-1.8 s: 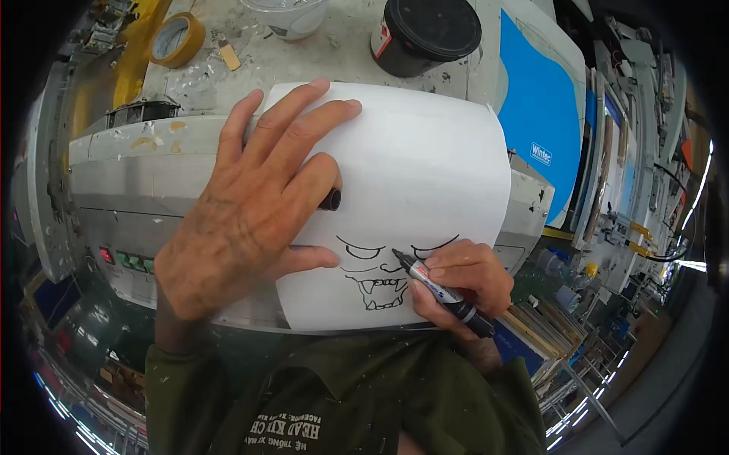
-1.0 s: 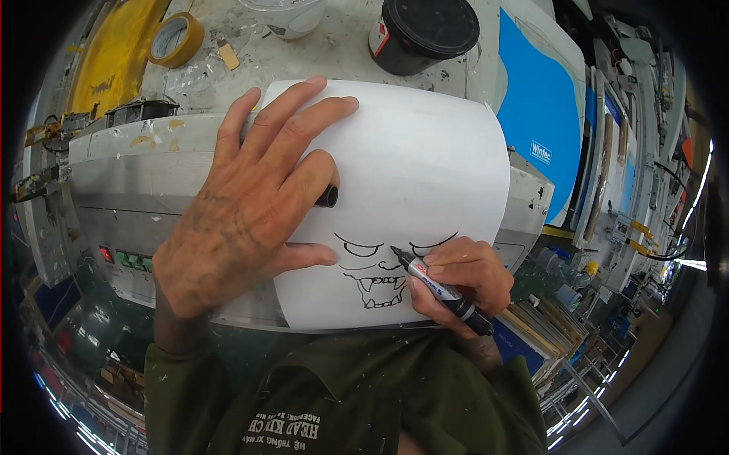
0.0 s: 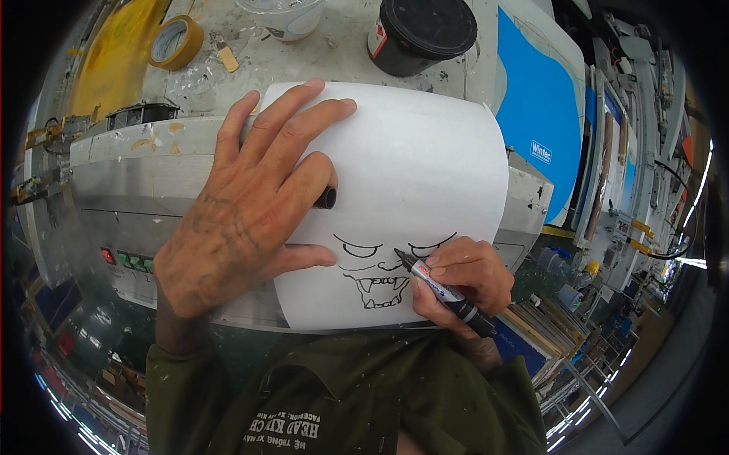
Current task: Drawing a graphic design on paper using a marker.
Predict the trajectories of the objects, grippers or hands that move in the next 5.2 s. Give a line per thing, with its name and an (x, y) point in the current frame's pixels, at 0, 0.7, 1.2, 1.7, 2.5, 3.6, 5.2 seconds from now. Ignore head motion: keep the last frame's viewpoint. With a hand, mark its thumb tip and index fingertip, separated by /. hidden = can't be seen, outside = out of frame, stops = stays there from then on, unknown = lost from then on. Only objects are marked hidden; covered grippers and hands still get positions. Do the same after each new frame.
right hand: (407, 281)/(436, 273) (412, 279)/(441, 273) (422, 274)/(450, 271) (403, 284)/(434, 273) (396, 279)/(424, 269) (404, 278)/(428, 275) (410, 282)/(435, 277)

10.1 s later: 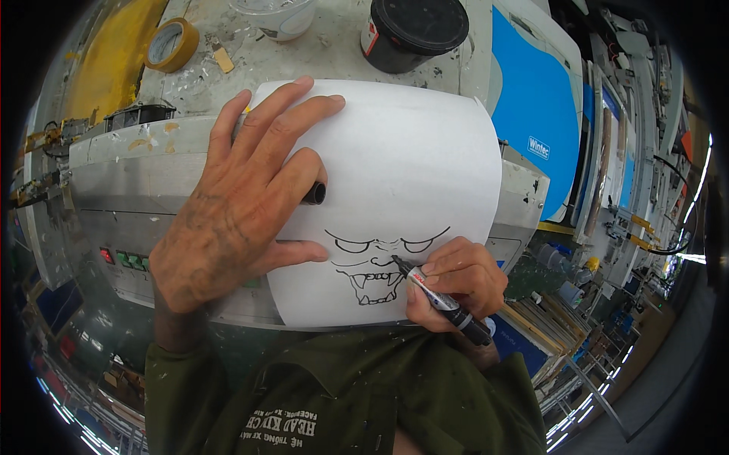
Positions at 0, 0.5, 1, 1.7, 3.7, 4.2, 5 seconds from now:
black marker pen: (441, 300) (449, 296) (449, 296) (446, 296) (445, 296) (446, 302) (427, 286)
right hand: (406, 284)/(432, 283) (414, 277)/(444, 277) (414, 274)/(440, 275) (410, 280)/(439, 278) (409, 275)/(437, 277) (408, 289)/(437, 285) (387, 283)/(415, 272)

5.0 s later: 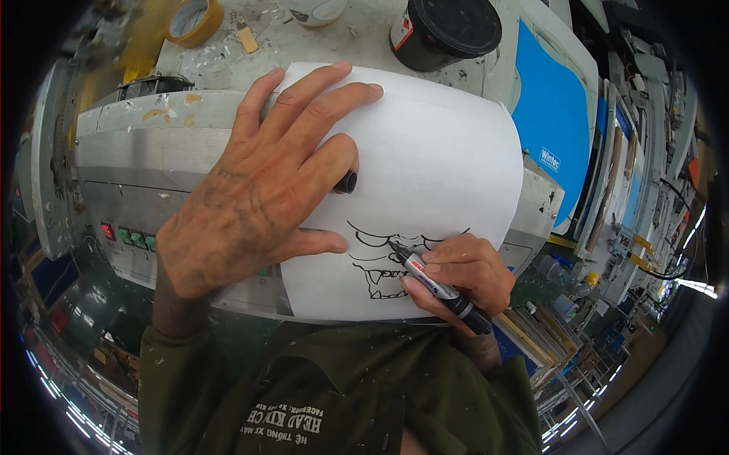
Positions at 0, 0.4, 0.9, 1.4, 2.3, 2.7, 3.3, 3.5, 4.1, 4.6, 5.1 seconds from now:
black marker pen: (440, 287) (441, 298) (441, 292) (441, 292) (439, 300) (438, 297) (445, 307) (447, 306) (461, 301) (481, 293) (470, 295)
black marker cap: (345, 182) (344, 183) (343, 184) (341, 183) (335, 180) (336, 181) (336, 181) (336, 181) (333, 175) (347, 171) (342, 167)
right hand: (399, 281)/(431, 271) (403, 285)/(431, 281) (405, 280)/(433, 275) (406, 280)/(433, 276) (406, 286)/(432, 283) (403, 282)/(431, 279) (410, 290)/(437, 288) (412, 291)/(439, 289) (426, 286)/(456, 282) (451, 279)/(479, 275) (437, 277)/(465, 276)

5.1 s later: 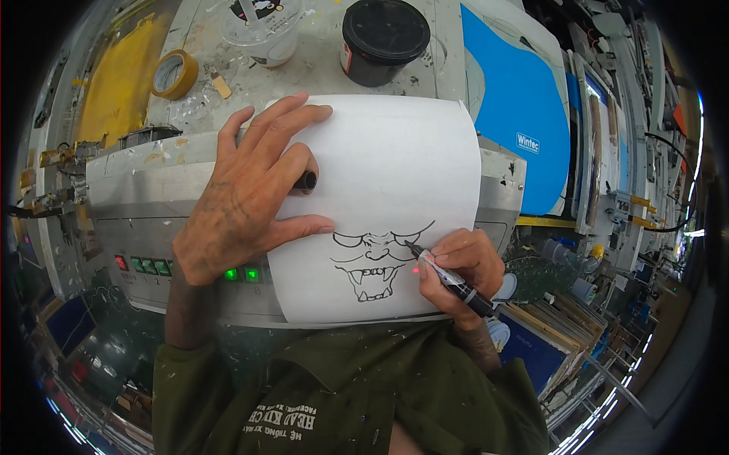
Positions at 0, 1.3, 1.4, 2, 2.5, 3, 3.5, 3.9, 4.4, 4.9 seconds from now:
black marker pen: (451, 279) (416, 282) (436, 272) (477, 252) (443, 271) (470, 245) (427, 282) (416, 286) (414, 286) (422, 287)
black marker cap: (306, 180) (314, 186) (314, 186) (325, 180) (329, 172) (330, 178) (327, 189) (322, 201) hidden hidden
white paper sheet with face drawing: (370, 200) (370, 200) (370, 200) (395, 205) (398, 198) (396, 193) stops
right hand: (417, 267)/(441, 261) (380, 271)/(403, 261) (399, 269)/(427, 256) (454, 241)/(478, 232) (414, 272)/(429, 262) (432, 244)/(452, 233) (407, 280)/(420, 266) (394, 289)/(411, 266) stops

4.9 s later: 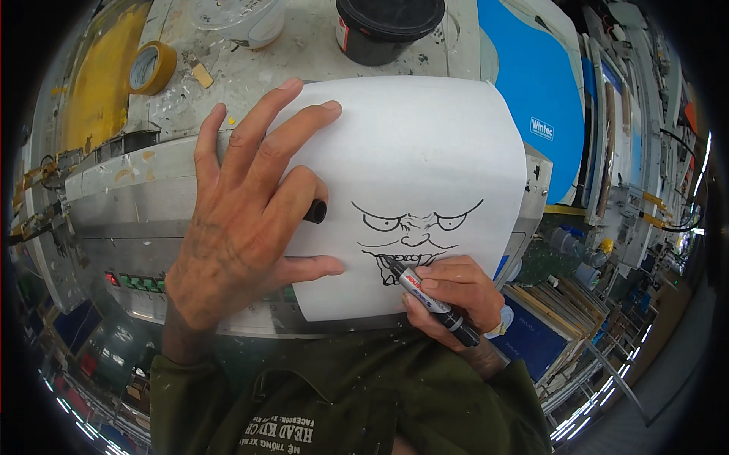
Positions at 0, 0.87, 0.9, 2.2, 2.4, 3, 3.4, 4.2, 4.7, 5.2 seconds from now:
black marker pen: (432, 301) (442, 301) (442, 300) (460, 299) (463, 300) (475, 300) (484, 298) (426, 299) (442, 297) (452, 294)
right hand: (402, 301)/(421, 284) (413, 297)/(435, 282) (413, 297)/(436, 283) (428, 287)/(458, 280) (431, 288)/(460, 279) (443, 285)/(471, 279) (459, 280)/(482, 279) (394, 295)/(415, 281) (414, 293)/(435, 279) (421, 288)/(446, 276)

